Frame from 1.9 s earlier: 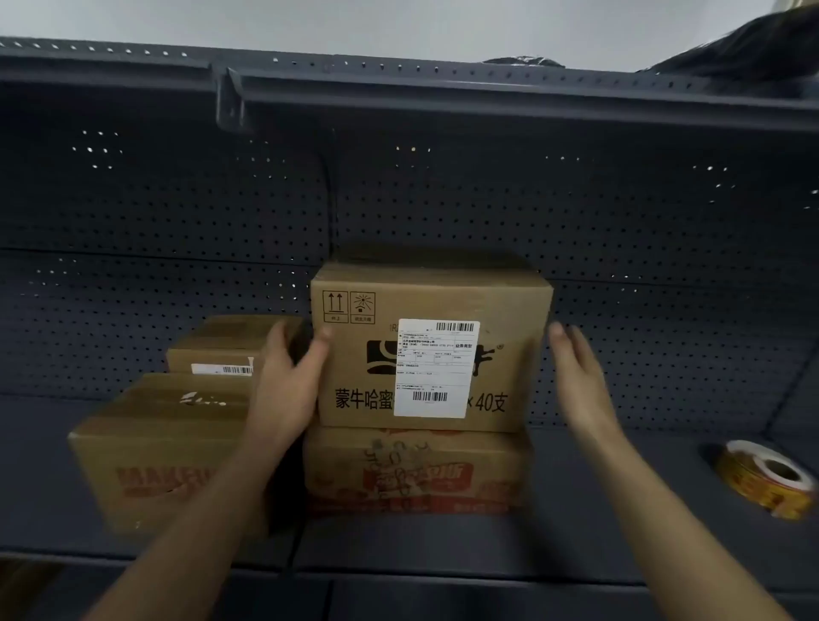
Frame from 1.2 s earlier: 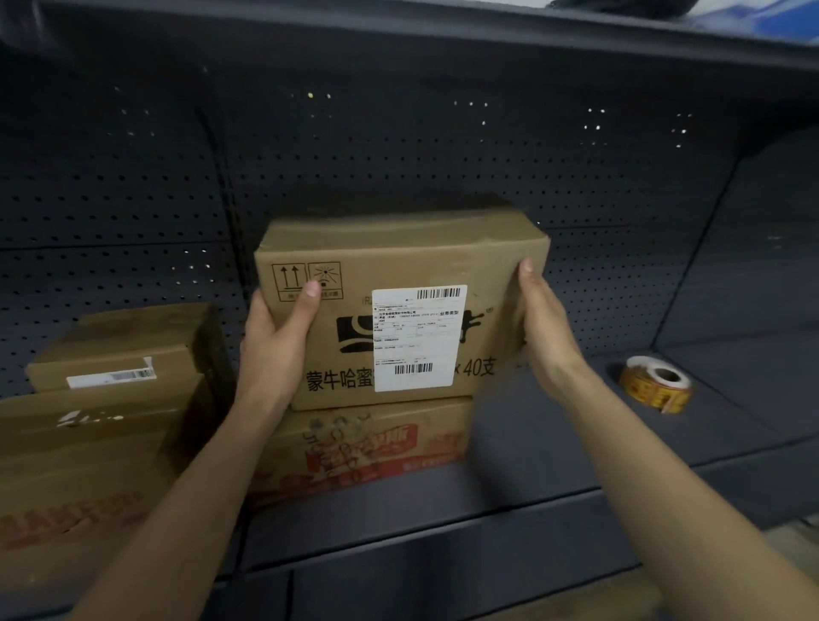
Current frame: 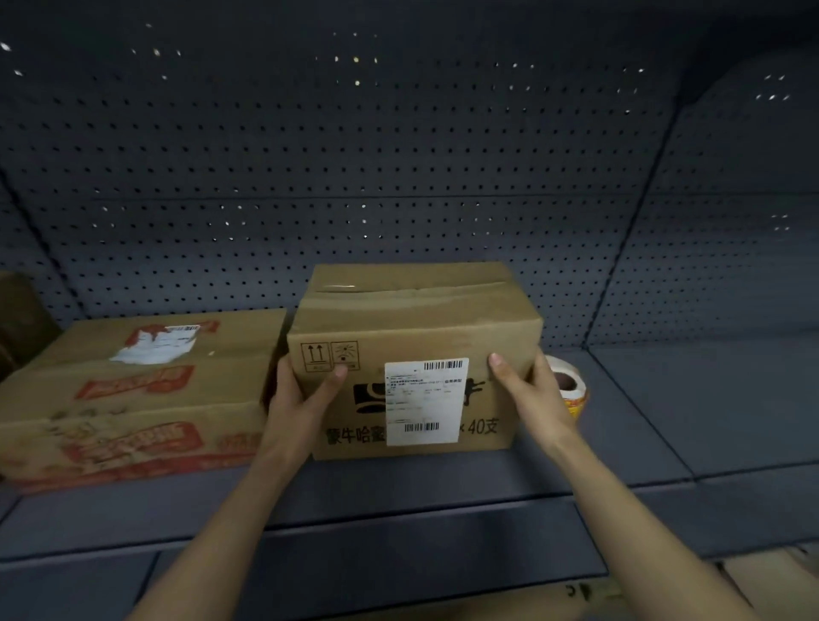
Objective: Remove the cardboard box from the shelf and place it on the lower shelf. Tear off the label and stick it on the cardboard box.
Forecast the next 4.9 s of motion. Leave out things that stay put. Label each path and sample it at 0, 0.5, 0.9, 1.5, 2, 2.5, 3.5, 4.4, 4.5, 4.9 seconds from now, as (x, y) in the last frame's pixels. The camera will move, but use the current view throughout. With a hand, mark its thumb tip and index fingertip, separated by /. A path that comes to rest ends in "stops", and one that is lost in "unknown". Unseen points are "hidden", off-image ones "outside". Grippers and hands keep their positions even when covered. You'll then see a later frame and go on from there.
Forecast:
roll of yellow and red labels: (564, 388) (564, 388) (564, 388) (564, 388) (550, 388) (558, 383) (567, 381) (549, 402) stops
yellow fragile sticker: hidden hidden hidden hidden hidden (594, 411) (621, 400) (579, 379) (567, 382) (530, 383)
left hand: (344, 368)/(320, 344) (345, 369)/(322, 343) (348, 422)/(314, 400) (513, 433)/(520, 437) (555, 419)/(559, 415) (581, 409)/(596, 414) (585, 407)/(593, 415) (566, 376)/(579, 380) (550, 381)/(563, 383) (510, 372)/(526, 370)
right hand: (491, 355)/(503, 334) (487, 356)/(504, 334) (501, 378)/(526, 353) (596, 423)/(586, 419) (579, 412)/(567, 397) (599, 406)/(593, 400) (644, 398)/(640, 397) (594, 402)/(588, 396) (580, 409)/(572, 403) (556, 375)/(557, 369)

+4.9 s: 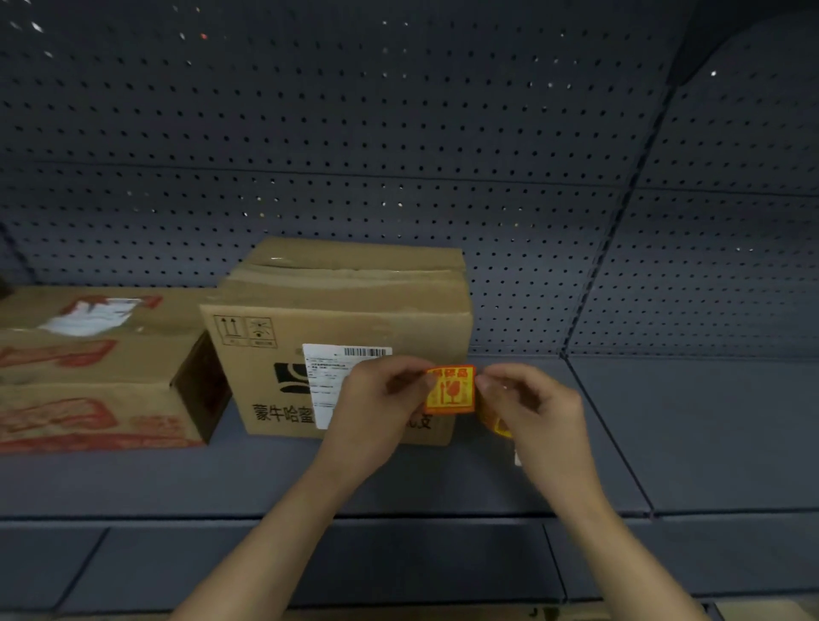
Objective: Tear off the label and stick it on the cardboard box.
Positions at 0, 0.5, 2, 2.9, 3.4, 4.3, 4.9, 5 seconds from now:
cardboard box with black print: (343, 341) (343, 341) (343, 341) (343, 341) (343, 341) (343, 341) (333, 360) (336, 366)
yellow fragile sticker: (449, 389) (438, 368) (442, 341) (442, 339) (441, 341) (439, 342) (379, 381) (360, 400)
left hand: (430, 374)/(445, 374) (421, 353)/(437, 346) (431, 333)/(415, 305) (438, 347)/(414, 308) (436, 353)/(415, 311) (370, 352)/(363, 312) (283, 347)/(222, 311) (276, 342)/(224, 308)
right hand: (481, 382)/(481, 376) (459, 363)/(458, 357) (465, 339)/(463, 338) (448, 345)/(458, 310) (445, 354)/(462, 314) (456, 324)/(468, 288) (372, 420)/(428, 344) (340, 464)/(422, 370)

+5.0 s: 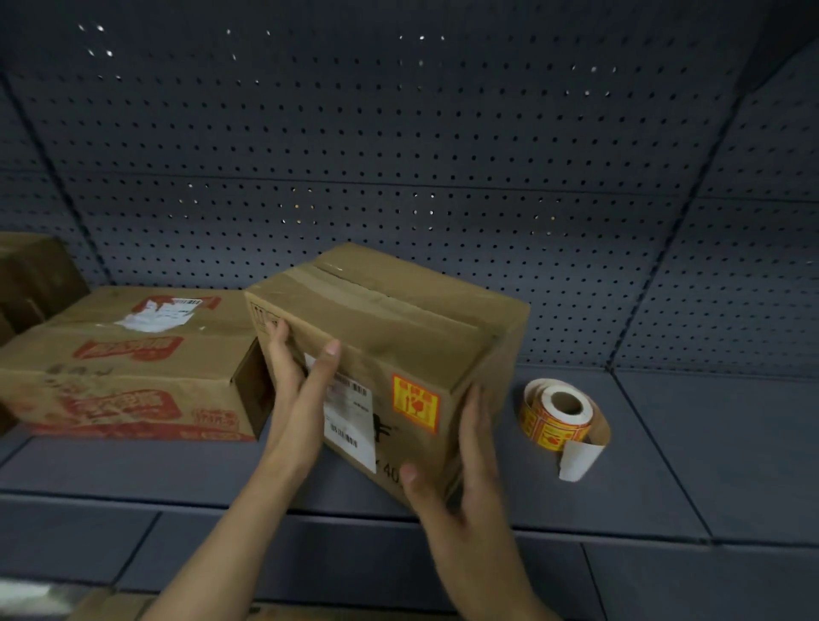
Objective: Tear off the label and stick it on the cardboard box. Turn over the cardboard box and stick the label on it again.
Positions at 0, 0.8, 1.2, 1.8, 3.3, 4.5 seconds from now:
cardboard box with black print: (386, 369) (398, 382) (428, 396) (399, 397) (420, 356) (410, 350)
yellow fragile sticker: (416, 403) (400, 411) hidden hidden hidden hidden
left hand: (338, 343)/(285, 310) (402, 378)/(345, 339) (369, 369)/(362, 333) (248, 349)/(279, 335) (303, 303)/(320, 319) (569, 422)/(584, 420)
right hand: (399, 465)/(479, 377) (533, 312)/(524, 297) (521, 374)/(520, 358) (504, 404)/(501, 377) (508, 353)/(549, 316) (619, 460)/(602, 442)

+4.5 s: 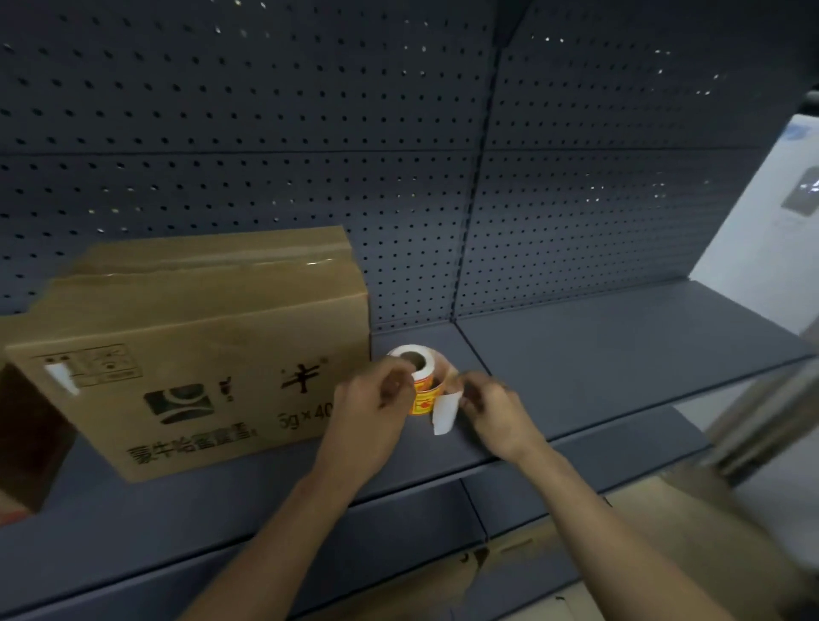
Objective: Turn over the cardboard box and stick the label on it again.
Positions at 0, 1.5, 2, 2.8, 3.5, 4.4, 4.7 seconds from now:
roll of yellow and red labels: (418, 376) (419, 355) (421, 362) (406, 383) stops
yellow fragile sticker: hidden (447, 382) (504, 338) (404, 355) (351, 345) (347, 327) (346, 325)
left hand: (406, 382)/(418, 376) (444, 391)/(451, 391) (438, 400)/(425, 410) (383, 363)/(395, 360) (321, 355)/(332, 342) (327, 322)/(312, 294) (319, 317)/(311, 289)
right hand: (463, 401)/(448, 390) (467, 381)/(460, 386) (526, 340)/(526, 349) (409, 382)/(409, 378) (371, 342)/(370, 342) (364, 322)/(363, 326) (364, 319)/(364, 322)

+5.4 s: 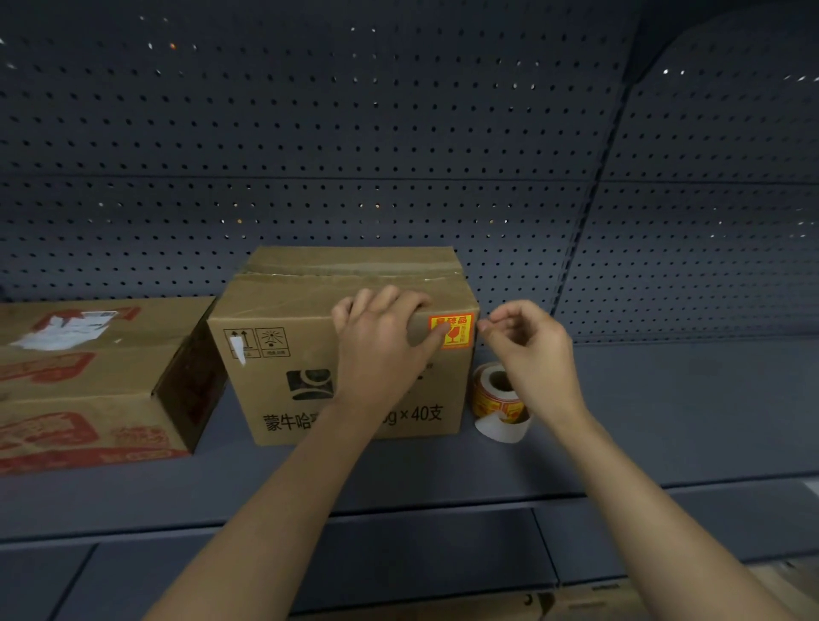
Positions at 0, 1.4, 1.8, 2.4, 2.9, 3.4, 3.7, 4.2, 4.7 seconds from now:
cardboard box with black print: (344, 346) (344, 346) (344, 346) (352, 346) (356, 343) (381, 311) (496, 311) (727, 328) (727, 328)
yellow fragile sticker: (450, 330) (453, 334) (449, 335) (451, 333) (451, 333) (510, 315) (654, 322) outside outside
left hand: (445, 322)/(426, 301) (445, 341)/(423, 314) (433, 321)/(421, 315) (244, 353)/(172, 326) (266, 376)/(258, 352) (278, 344)/(268, 313) (390, 334)/(381, 305) (617, 343)/(593, 314) (651, 355)/(624, 331)
right hand: (482, 322)/(489, 321) (455, 340)/(458, 313) (455, 324)/(457, 313) (463, 323)/(473, 300) (432, 355)/(440, 326) (479, 338)/(486, 311) (617, 344)/(623, 310) outside outside

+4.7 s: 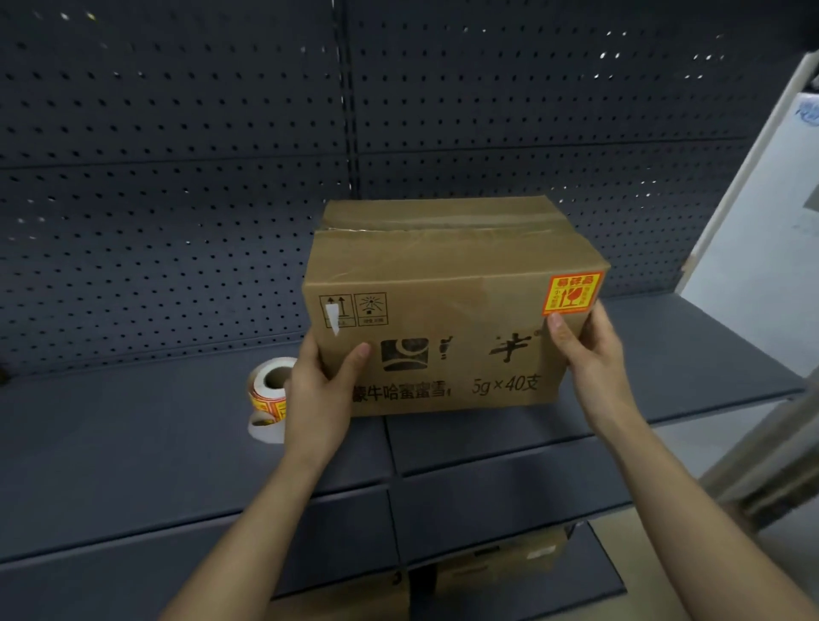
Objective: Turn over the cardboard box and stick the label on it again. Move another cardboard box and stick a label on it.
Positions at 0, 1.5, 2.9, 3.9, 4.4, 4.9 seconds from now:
cardboard box with black print: (450, 307) (432, 298) hidden hidden hidden hidden
yellow fragile sticker: (572, 292) (524, 274) hidden hidden hidden hidden
left hand: (362, 345)/(348, 320) (365, 330)/(342, 317) outside outside outside outside
right hand: (549, 319)/(549, 292) (504, 299)/(508, 277) outside outside outside outside

